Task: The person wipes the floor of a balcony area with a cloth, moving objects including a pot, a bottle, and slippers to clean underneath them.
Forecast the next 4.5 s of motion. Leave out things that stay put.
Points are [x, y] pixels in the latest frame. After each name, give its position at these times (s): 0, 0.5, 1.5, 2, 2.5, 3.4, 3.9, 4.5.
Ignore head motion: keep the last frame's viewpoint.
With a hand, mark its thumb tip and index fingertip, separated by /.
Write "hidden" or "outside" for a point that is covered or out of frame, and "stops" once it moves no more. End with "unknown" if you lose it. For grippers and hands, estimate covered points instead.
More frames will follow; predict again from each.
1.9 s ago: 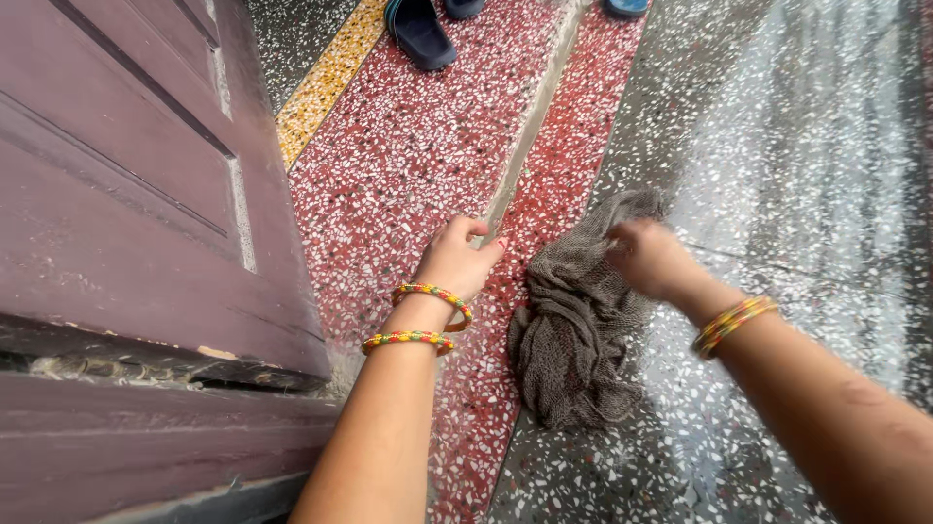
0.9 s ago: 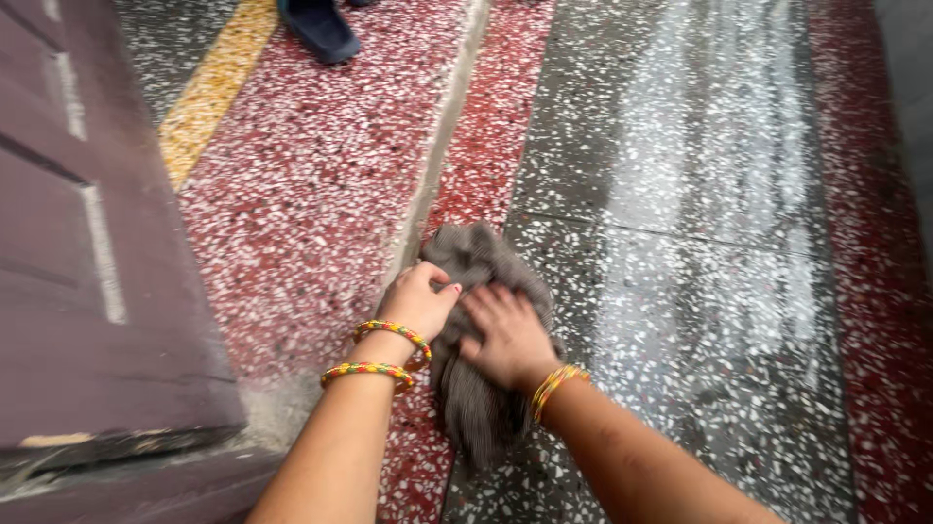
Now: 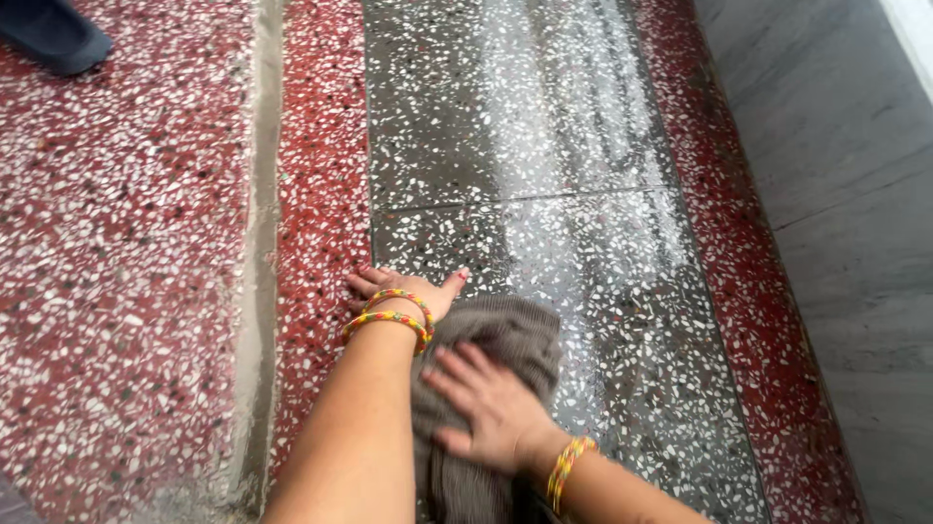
gray-brown woven cloth: [488, 393] [676, 367] [733, 403] [733, 474] [721, 471] [719, 401] [705, 352] [727, 396]
left hand: [466, 276]/[388, 273] [479, 296]/[393, 259] [605, 314]/[530, 231] [611, 310]/[534, 227] [604, 309]/[527, 226] [568, 399]/[551, 332] [540, 473]/[528, 364] [547, 467]/[524, 356]
right hand: [444, 437]/[432, 371] [654, 350]/[717, 330] [724, 375]/[777, 335] [683, 459]/[739, 420] [674, 449]/[729, 405] [680, 391]/[715, 320] [680, 349]/[708, 271] [746, 370]/[770, 383]

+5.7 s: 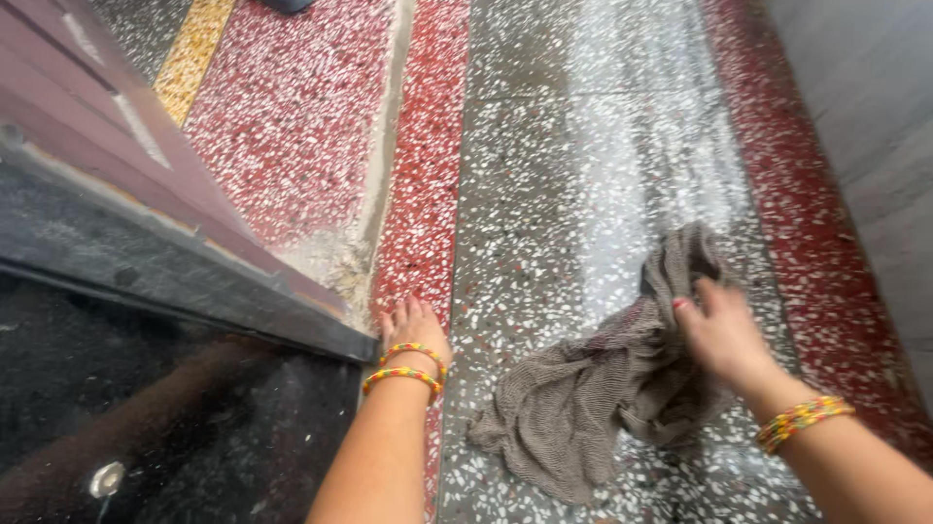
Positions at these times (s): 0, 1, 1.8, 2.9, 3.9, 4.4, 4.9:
gray-brown woven cloth: [620, 371] [493, 465] [694, 329] [500, 348] [498, 336] [482, 393] [509, 425]
left hand: [435, 332]/[419, 296] [429, 311]/[424, 300] [454, 381]/[403, 313] [315, 336]/[305, 316] [330, 328]/[326, 316] [363, 272]/[358, 261] [365, 257]/[363, 244]
right hand: [674, 297]/[699, 275] [442, 522]/[407, 500] [749, 252]/[786, 238] [451, 362]/[446, 317] [454, 350]/[446, 304] [419, 461]/[397, 402] [483, 473]/[461, 427]

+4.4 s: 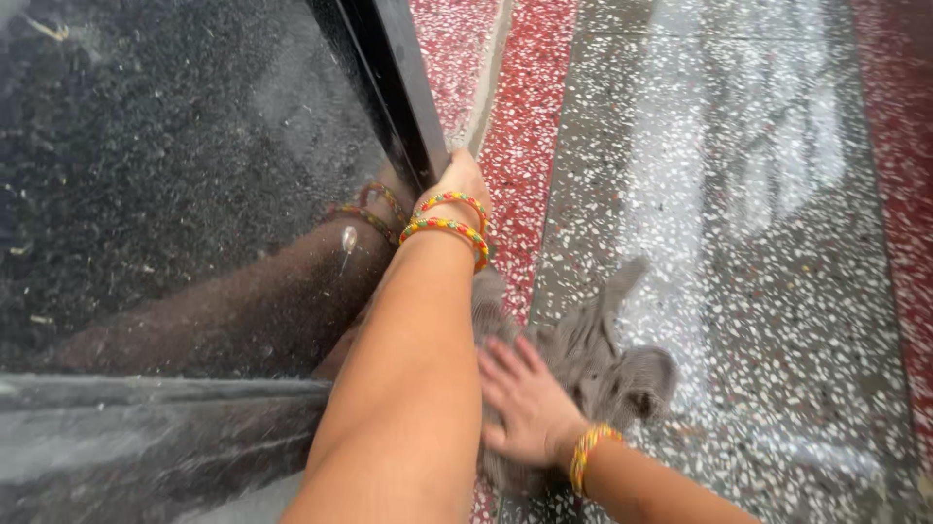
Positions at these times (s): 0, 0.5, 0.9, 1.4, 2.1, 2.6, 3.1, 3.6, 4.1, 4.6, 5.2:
gray-brown woven cloth: [561, 378] [583, 419] [828, 475] [727, 439] [877, 319] [810, 401] [777, 450] [769, 444] [779, 437] [769, 410] [784, 360]
left hand: [462, 226]/[457, 213] [467, 210]/[465, 198] [458, 189]/[454, 179] [572, 290]/[550, 253] [570, 333]/[550, 242] [565, 269]/[545, 243] [582, 275]/[555, 248] [585, 290]/[554, 251] [586, 293]/[555, 251] [552, 289]/[545, 216] [559, 324]/[565, 279]
right hand: [482, 431]/[470, 366] [546, 461]/[531, 408] [762, 438]/[811, 406] [635, 430]/[655, 371] [908, 252]/outside [795, 393]/[877, 397] [735, 434]/[829, 443] [727, 432]/[822, 434] [739, 419]/[835, 418] [723, 393]/[823, 390] [796, 372]/[859, 334]

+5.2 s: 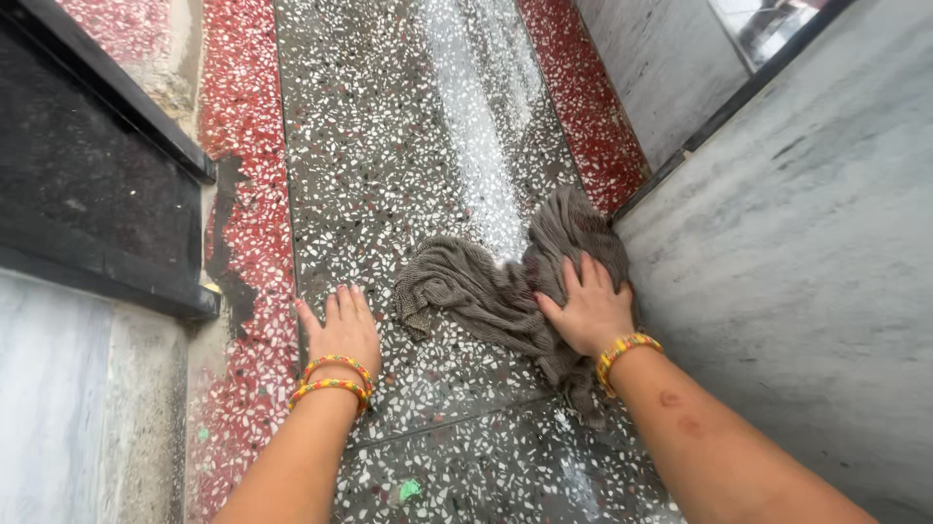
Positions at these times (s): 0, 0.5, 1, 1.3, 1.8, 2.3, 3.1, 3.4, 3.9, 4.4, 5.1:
gray-brown woven cloth: [532, 291] [520, 419] [525, 415] [539, 353] [476, 437] [511, 333] [484, 323] [478, 297] [480, 312] [504, 338] [449, 333]
left hand: [358, 326]/[352, 283] [381, 333]/[373, 280] [417, 327]/[409, 279] [424, 316]/[417, 284] [435, 379]/[457, 335] [447, 302]/[454, 303] [385, 299]/[377, 292] [390, 322]/[396, 277] [388, 312]/[377, 277] [350, 337]/[317, 265] [351, 362]/[320, 295]
right hand: [538, 296]/[569, 256] [532, 430]/[568, 419] [565, 336]/[591, 337] [541, 330]/[556, 299] [525, 464]/[500, 458] [720, 225]/[707, 223] [533, 305]/[532, 294] [467, 325]/[493, 276] [499, 335]/[521, 283] [541, 329]/[572, 303] [424, 364]/[430, 311]

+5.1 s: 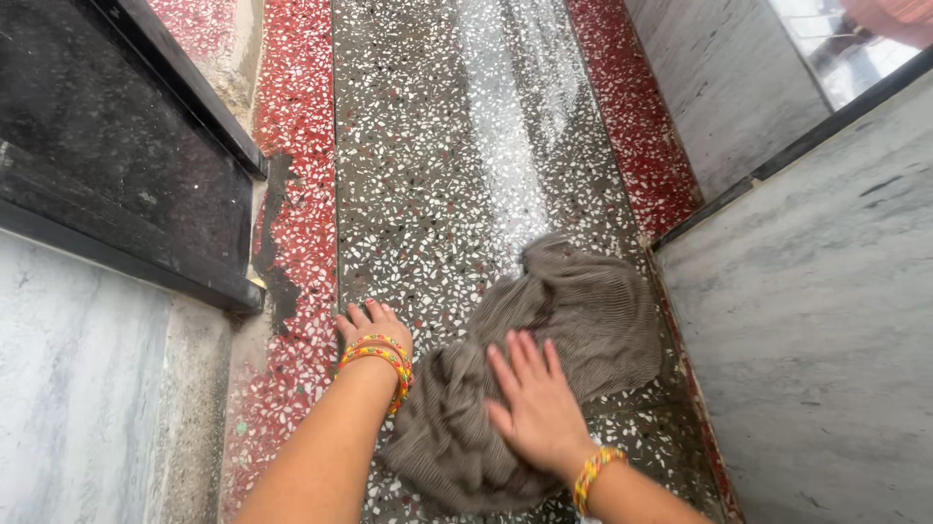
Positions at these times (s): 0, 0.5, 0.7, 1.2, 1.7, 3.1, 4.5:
gray-brown woven cloth: [522, 371] [607, 347] [628, 316] [662, 482] [617, 347] [344, 327] [313, 454]
left hand: [407, 384]/[379, 308] [411, 374]/[382, 295] [389, 327]/[387, 281] [403, 336]/[395, 285] [424, 359]/[377, 287] [261, 280]/[259, 254] [215, 307]/[202, 266]
right hand: [492, 402]/[502, 345] [666, 286]/[648, 278] [673, 289]/[673, 286] outside [655, 246]/[660, 238] [325, 359]/[296, 327] [337, 488]/[299, 481]

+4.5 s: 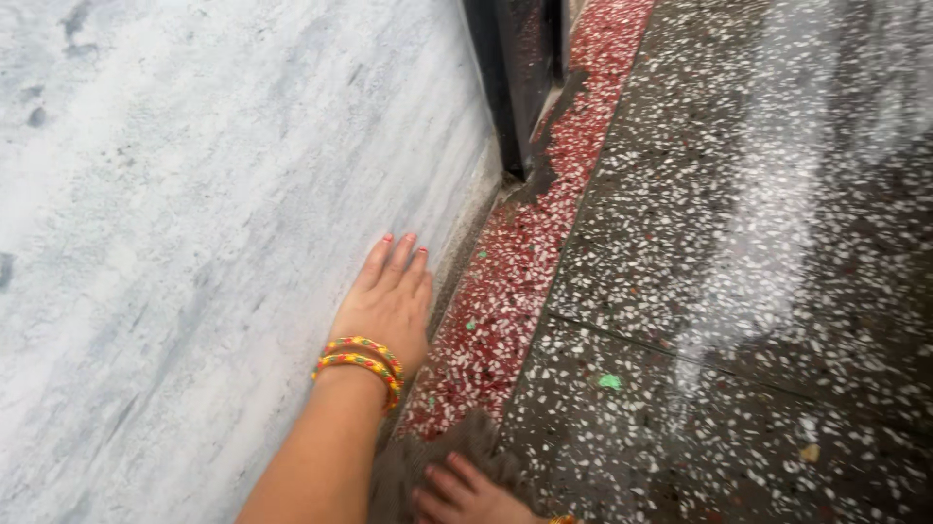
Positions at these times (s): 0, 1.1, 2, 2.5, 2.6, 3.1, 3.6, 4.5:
gray-brown woven cloth: [437, 473] [792, 446] outside [742, 481] [799, 499] outside outside [926, 339]
left hand: [420, 312]/[422, 265] [486, 438]/[471, 405] [542, 452]/[522, 365] [536, 439]/[522, 356] [543, 420]/[525, 348] [661, 410]/[648, 364] [686, 423]/[663, 329] [686, 237]/[669, 181]
right hand: [447, 523]/[417, 495] [768, 460]/[816, 420] outside [730, 474]/[780, 436] [778, 499]/[862, 478] outside outside outside

